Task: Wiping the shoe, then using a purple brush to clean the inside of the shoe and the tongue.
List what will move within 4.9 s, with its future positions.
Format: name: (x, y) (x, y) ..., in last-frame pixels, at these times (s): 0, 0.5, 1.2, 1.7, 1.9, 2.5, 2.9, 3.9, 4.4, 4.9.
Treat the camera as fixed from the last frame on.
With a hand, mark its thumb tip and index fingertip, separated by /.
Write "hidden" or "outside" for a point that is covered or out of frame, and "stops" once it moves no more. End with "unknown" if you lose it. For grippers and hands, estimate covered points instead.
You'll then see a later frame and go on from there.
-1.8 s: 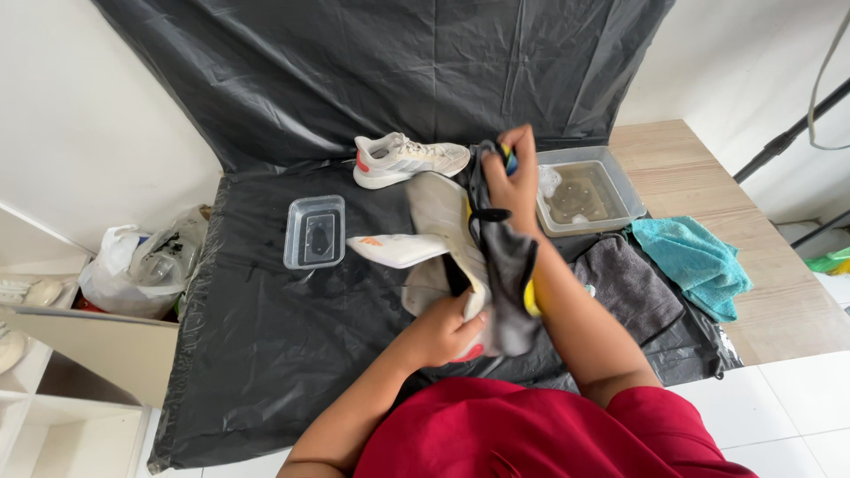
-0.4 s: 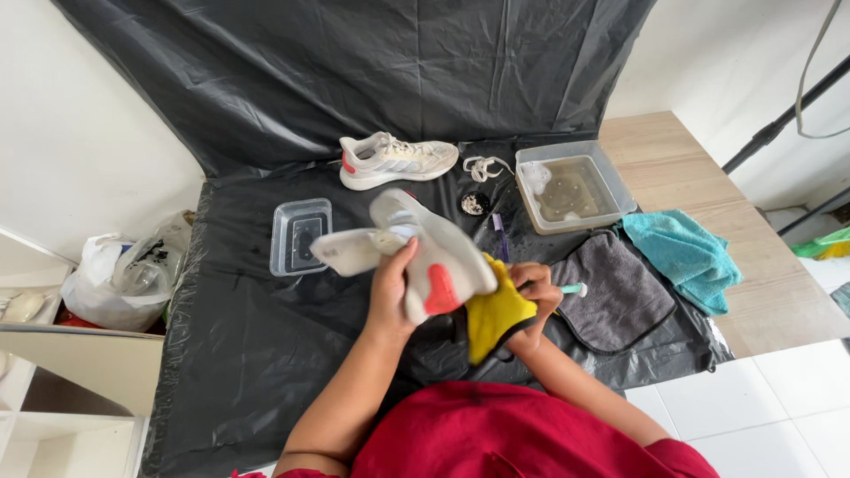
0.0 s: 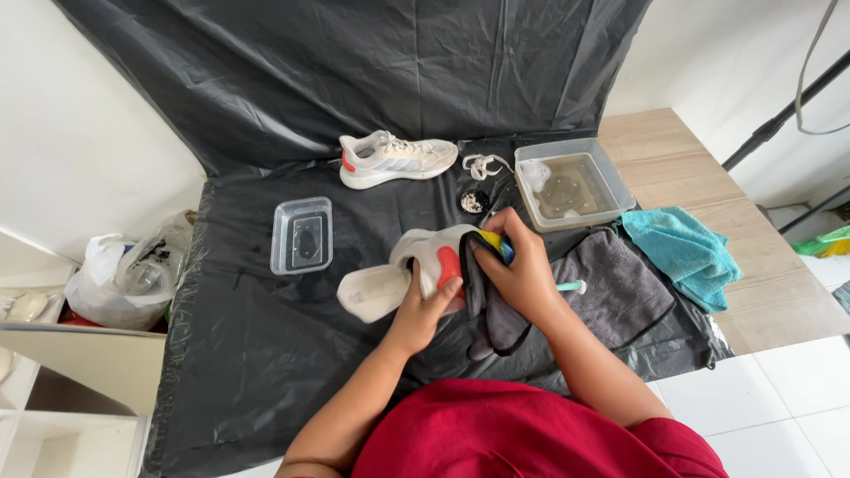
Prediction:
unlaced white sneaker: (428, 259) (422, 236) (391, 234) (376, 255) (386, 248) (366, 256) (358, 280) (393, 287) (403, 259) (419, 250)
yellow and grey cloth: (489, 292) (463, 282) (438, 271) (453, 284) (437, 273) (459, 289) (453, 284) (517, 292) (441, 319) (459, 297)
blue and green sponge: (506, 250) (489, 264) (446, 241) (469, 273) (444, 247) (475, 267) (468, 255) (543, 254) (500, 269) (473, 279)
left hand: (482, 272)/(428, 247) (420, 246)/(409, 216) (440, 235)/(425, 247) (374, 250)/(374, 248) (410, 256)/(407, 250) (368, 273)/(354, 257) (431, 284)/(432, 271) (410, 276)/(453, 273) (348, 238)/(391, 225) (379, 241)/(405, 229)
right hand: (473, 252)/(486, 236) (473, 252)/(484, 259) (425, 237)/(428, 226) (451, 271)/(454, 267) (422, 245)/(426, 237) (463, 264)/(461, 255) (437, 257)/(449, 252) (513, 258)/(517, 241) (429, 301)/(437, 263) (484, 257)/(467, 266)

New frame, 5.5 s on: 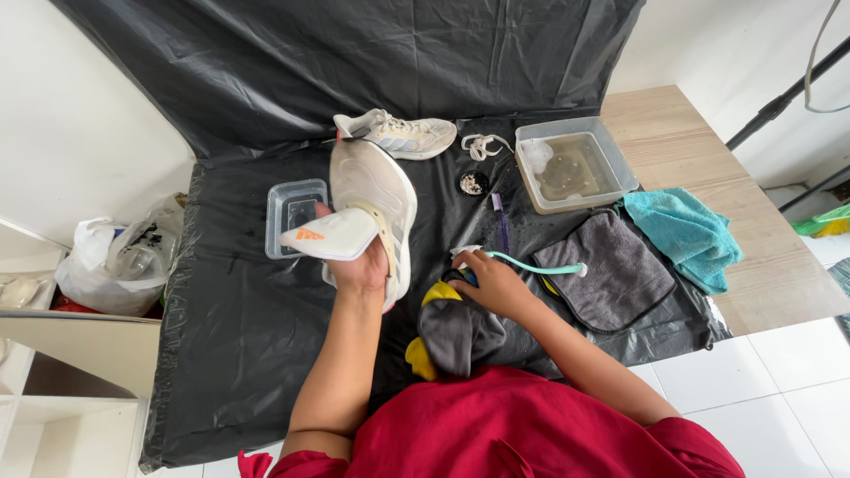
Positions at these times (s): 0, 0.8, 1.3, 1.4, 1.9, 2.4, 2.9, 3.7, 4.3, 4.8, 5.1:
unlaced white sneaker: (372, 219) (410, 242) (425, 241) (431, 243) (391, 248) (374, 234) (396, 240) (417, 291) (404, 252) (413, 259) (414, 261)
yellow and grey cloth: (452, 332) (457, 324) (449, 337) (450, 338) (444, 334) (490, 269) (434, 307) (460, 260) (433, 332) stops
blue and green sponge: (458, 275) (478, 316) stops
teal long-handled brush: (523, 267) (523, 267) (523, 267) (523, 267) (523, 267) (523, 267) (523, 267) (523, 267) (523, 267) (524, 212) (524, 201)
left hand: (320, 212)/(346, 192) (358, 231)/(386, 216) (363, 249)/(416, 223) (436, 275)/(419, 224) (373, 249)/(374, 223) (348, 229)/(354, 209) (396, 245)/(393, 220) (440, 288)/(422, 305) (417, 260)/(403, 278) (432, 264)/(417, 285) (433, 265)/(432, 257)
right hand: (452, 291)/(457, 274) (501, 257)/(507, 245) (448, 312)/(451, 300) (448, 308)/(454, 297) (454, 321)/(454, 316) (552, 247)/(538, 245) (445, 276)/(445, 232) (463, 242)/(458, 204) (436, 322)/(431, 292) (529, 241)/(539, 232) (526, 226)/(527, 221)

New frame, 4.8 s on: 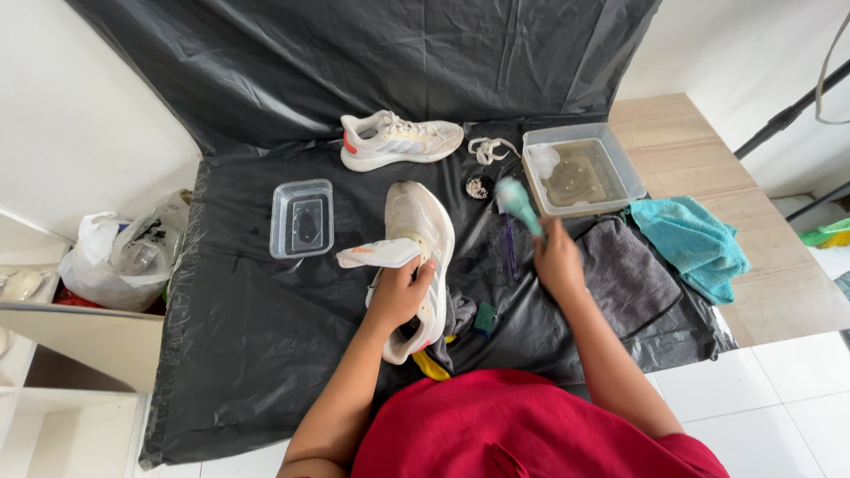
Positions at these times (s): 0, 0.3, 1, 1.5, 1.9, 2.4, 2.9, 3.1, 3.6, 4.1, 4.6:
unlaced white sneaker: (416, 262) (417, 263) (413, 263) (414, 263) (406, 269) (429, 268) (443, 261) (442, 256) (449, 268) (432, 236) (432, 228)
blue and green sponge: (485, 317) (485, 317) (494, 287) (505, 268) (513, 255) (520, 241) stops
purple toothbrush: (509, 239) (509, 239) (509, 239) (509, 239) (505, 215) (474, 208) (457, 232) (457, 235) (316, 205) (294, 222) (292, 220)
left hand: (434, 266)/(419, 288) (436, 268)/(435, 259) (429, 272)/(429, 258) (426, 271)/(420, 255) (386, 265)/(406, 247) (364, 273)/(426, 251) (408, 265)/(452, 248) (442, 276)/(458, 263) (460, 280)/(458, 265) (443, 264)/(443, 252) (441, 259)/(441, 246)
right hand: (532, 246)/(542, 237) (529, 231)/(530, 225) (485, 310)/(488, 284) (494, 245)/(517, 233) (511, 234)/(523, 236) (480, 250)/(474, 232) (446, 281)/(469, 250) (446, 271)/(466, 253) (392, 222)/(372, 205) (331, 231)/(325, 222) (324, 232)/(322, 220)

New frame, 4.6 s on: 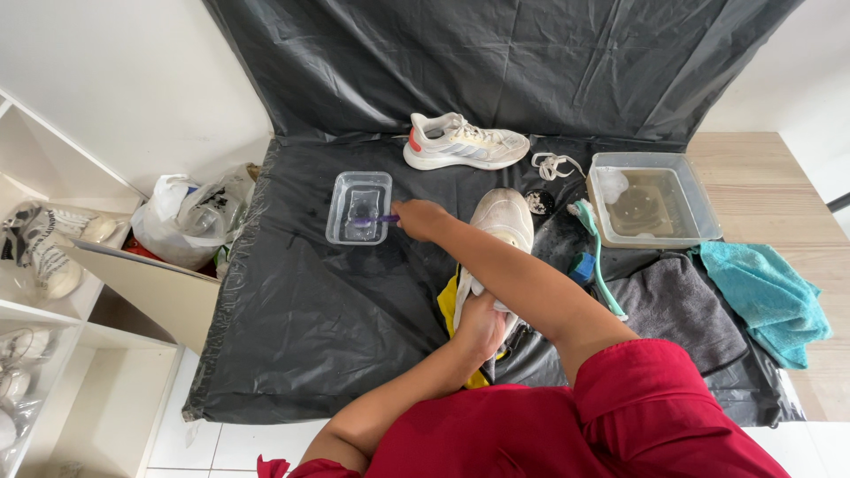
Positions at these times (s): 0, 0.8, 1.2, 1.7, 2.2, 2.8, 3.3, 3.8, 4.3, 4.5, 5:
unlaced white sneaker: (499, 242) (498, 243) (496, 243) (499, 244) (499, 269) (505, 275) (510, 275) stops
purple toothbrush: (380, 219) (384, 222) (379, 211) (380, 224) (383, 174) (526, 302) (532, 279) (538, 264) (514, 309) (537, 263) (542, 270)
left hand: (505, 275)/(505, 261) (504, 278)/(503, 263) (505, 277)/(502, 263) (504, 279)/(503, 263) (521, 306)/(515, 278) (520, 327)/(513, 297) (524, 334)/(514, 308) (519, 320)/(511, 306) (520, 318)/(503, 304) (519, 317)/(504, 300) (499, 310)/(496, 278)
right hand: (391, 230)/(389, 217) (389, 233)/(394, 225) (392, 222)/(396, 215) (389, 229)/(394, 220) (408, 194)/(410, 190) (551, 315)/(558, 321) (562, 296)/(565, 291) (570, 282)/(572, 271) (540, 319)/(536, 309) (566, 279)/(570, 272) (572, 286)/(557, 283)

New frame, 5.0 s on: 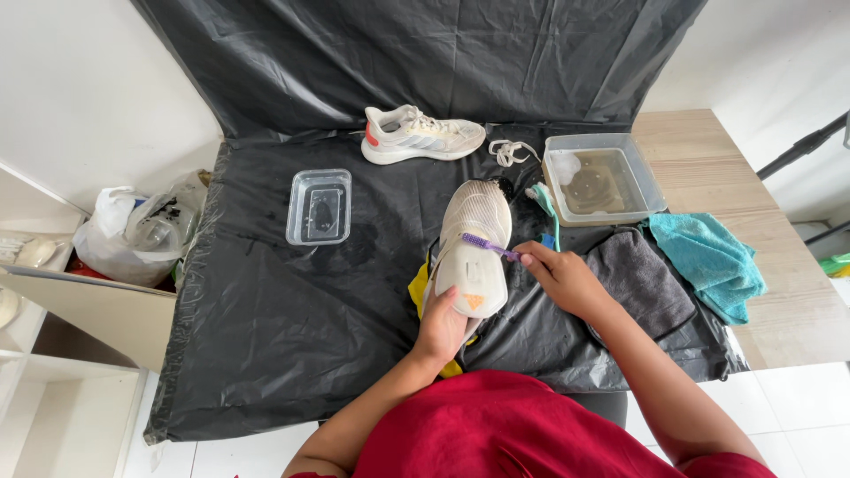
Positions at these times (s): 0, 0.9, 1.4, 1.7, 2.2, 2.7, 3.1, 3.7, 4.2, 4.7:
purple toothbrush: (498, 250) (491, 242) (465, 268) (464, 271) (485, 236) (458, 275) (468, 260) (481, 264) (479, 272) (491, 253)
left hand: (462, 293)/(458, 262) (460, 308)/(443, 273) (463, 300)/(438, 262) (465, 295)/(444, 266) (473, 298)/(463, 269) (480, 294)/(477, 274) (480, 298)/(470, 283) (479, 298)/(480, 291) (483, 294)/(487, 288) (483, 302)/(482, 290)
right hand: (528, 263)/(514, 262) (507, 242)/(523, 245) (481, 269)/(498, 270) (481, 263)/(496, 268) (510, 225)/(516, 234) (474, 261)/(485, 267) (481, 250)/(497, 254) (500, 255)/(510, 261) (498, 260)/(506, 269) (516, 244)/(519, 260)

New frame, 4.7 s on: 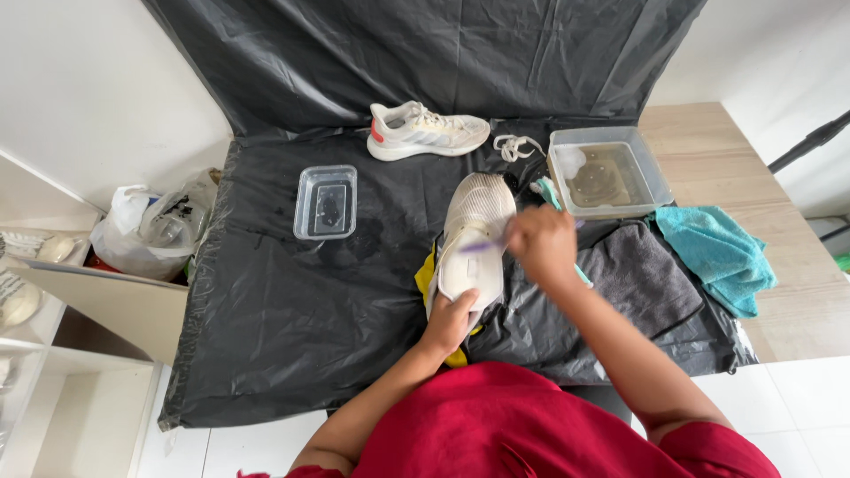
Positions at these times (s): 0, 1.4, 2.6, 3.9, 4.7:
purple toothbrush: (491, 244) (470, 273) (476, 273) (502, 236) (482, 274)
left hand: (483, 291)/(483, 280) (478, 291)/(483, 281) (479, 291)/(476, 271) (481, 294)/(481, 258) (483, 293)/(478, 255)
right hand: (515, 235)/(519, 250) (484, 262)/(496, 275) (489, 264)/(502, 277) (519, 229)/(529, 242) (499, 265)/(507, 273)

